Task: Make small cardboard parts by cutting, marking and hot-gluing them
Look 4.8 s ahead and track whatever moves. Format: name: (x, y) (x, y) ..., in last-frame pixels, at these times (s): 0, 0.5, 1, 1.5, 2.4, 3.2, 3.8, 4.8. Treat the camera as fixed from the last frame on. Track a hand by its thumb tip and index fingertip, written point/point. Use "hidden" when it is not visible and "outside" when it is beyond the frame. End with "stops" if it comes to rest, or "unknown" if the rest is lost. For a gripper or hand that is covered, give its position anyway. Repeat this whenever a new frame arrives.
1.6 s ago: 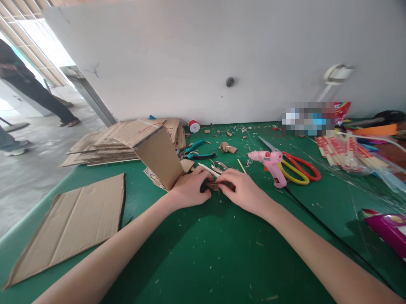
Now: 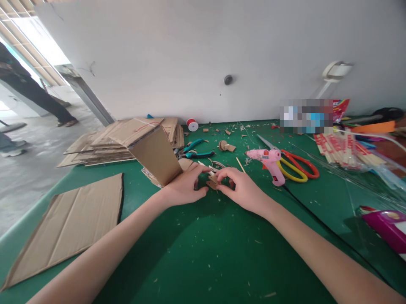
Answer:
left hand: (206, 189)/(211, 174) (206, 186)/(211, 180) (208, 184)/(213, 182) (208, 184)/(213, 182) (202, 183)/(207, 183) (205, 185)/(205, 185) (208, 176)/(204, 174) (217, 178)/(219, 177)
right hand: (219, 186)/(219, 185) (215, 190)/(213, 186) (216, 191)/(213, 186) (217, 191)/(212, 187) (217, 188)/(209, 189) (216, 188)/(209, 188) (217, 186)/(212, 174) (220, 181)/(213, 174)

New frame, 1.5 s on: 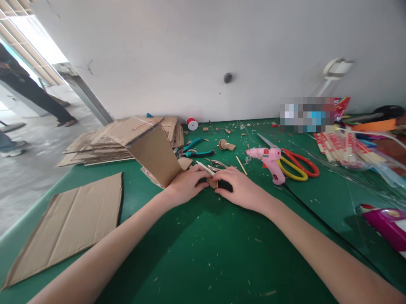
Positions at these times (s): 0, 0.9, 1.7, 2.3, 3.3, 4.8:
left hand: (208, 183)/(213, 181) (202, 182)/(207, 182) (205, 184)/(205, 184) (209, 175)/(204, 173) (217, 177)/(219, 176) (213, 180)/(215, 172)
right hand: (217, 190)/(212, 186) (218, 187)/(209, 188) (216, 187)/(209, 187) (218, 185)/(212, 173) (220, 180)/(213, 173) (220, 179)/(216, 174)

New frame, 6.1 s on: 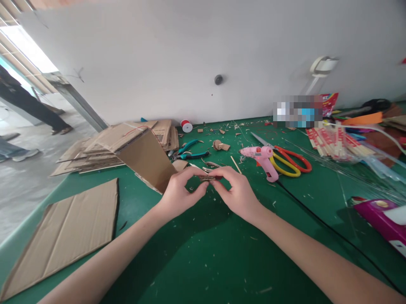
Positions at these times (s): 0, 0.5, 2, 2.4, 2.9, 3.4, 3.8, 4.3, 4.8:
left hand: (204, 182)/(208, 177) (205, 181)/(208, 181) (205, 181)/(209, 180) (205, 182)/(208, 179) (207, 178)/(209, 182) (210, 178)/(209, 182) (210, 183)/(208, 190) (207, 179)/(205, 186) (204, 173)/(204, 178)
right hand: (213, 180)/(207, 176) (212, 181)/(208, 181) (213, 181)/(209, 182) (213, 181)/(208, 180) (207, 185)/(206, 184) (210, 178)/(210, 183) (214, 178)/(211, 180) (224, 173)/(219, 173) (247, 178)/(240, 180)

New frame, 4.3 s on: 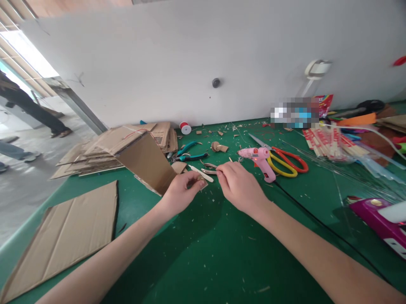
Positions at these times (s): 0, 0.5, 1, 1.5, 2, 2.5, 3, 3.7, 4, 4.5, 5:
small cardboard piece with a hole: (201, 180) (198, 178) (203, 182) (202, 179) (202, 181) (204, 179) (205, 179) (211, 186) (216, 182) (207, 181) (207, 182)
thin wooden stick: (231, 160) (235, 166) (226, 162) (209, 182) (209, 184) (224, 175) (225, 176) (222, 181) (227, 176) (226, 178) (220, 188)
left hand: (205, 180)/(203, 187) (202, 175)/(202, 179) (208, 179)/(207, 183) (202, 179)/(205, 175) (202, 179)/(205, 179) (205, 182)/(206, 172) (206, 186)/(207, 172) (210, 193)/(210, 182) (201, 180)/(204, 178) (206, 184)/(208, 186) (207, 186)/(208, 184)
right hand: (222, 174)/(217, 174) (244, 179)/(238, 180) (235, 172)/(228, 170) (219, 190)/(209, 181) (218, 193)/(208, 184) (220, 175)/(221, 178) (221, 175)/(223, 178) (213, 182)/(221, 183) (219, 176)/(227, 179) (217, 179)/(222, 183) (216, 189)/(216, 190)

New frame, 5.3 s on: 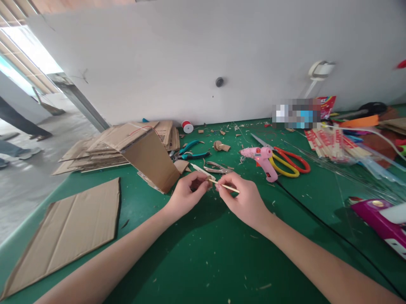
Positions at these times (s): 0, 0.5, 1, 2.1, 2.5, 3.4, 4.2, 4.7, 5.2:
small cardboard piece with a hole: (211, 181) (209, 181) (206, 182) (199, 178) (202, 178) (205, 183) stops
thin wooden stick: (225, 186) (221, 186) (213, 185) (212, 187) (215, 183) (210, 183) stops
left hand: (210, 182)/(210, 183) (208, 183)/(208, 184) (208, 182)/(209, 185) (201, 178)/(201, 180) (203, 179)/(201, 173) (206, 183)/(208, 181) (203, 182)/(206, 183) (202, 183)/(206, 183) (204, 186)/(207, 189)
right hand: (220, 186)/(219, 188) (219, 187)/(219, 191) (217, 188)/(222, 194) (215, 188)/(210, 191) (222, 185)/(215, 186) (219, 191)/(210, 186) (217, 190)/(211, 184) (214, 184)/(209, 191) (220, 193)/(212, 189)

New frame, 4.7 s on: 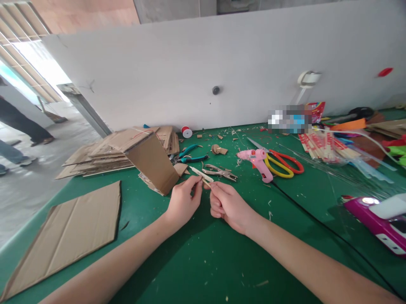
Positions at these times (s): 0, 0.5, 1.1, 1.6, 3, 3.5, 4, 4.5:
left hand: (200, 183)/(203, 183) (202, 186)/(205, 189) (203, 188)/(207, 190) (203, 188)/(207, 190) (200, 180)/(202, 180) (203, 184)/(204, 185) (201, 181)/(202, 183) (200, 178)/(199, 184)
right hand: (211, 183)/(206, 190) (217, 192)/(210, 189) (215, 188)/(211, 196) (213, 189)/(210, 196) (220, 189)/(212, 187) (188, 145)/(188, 145) unknown

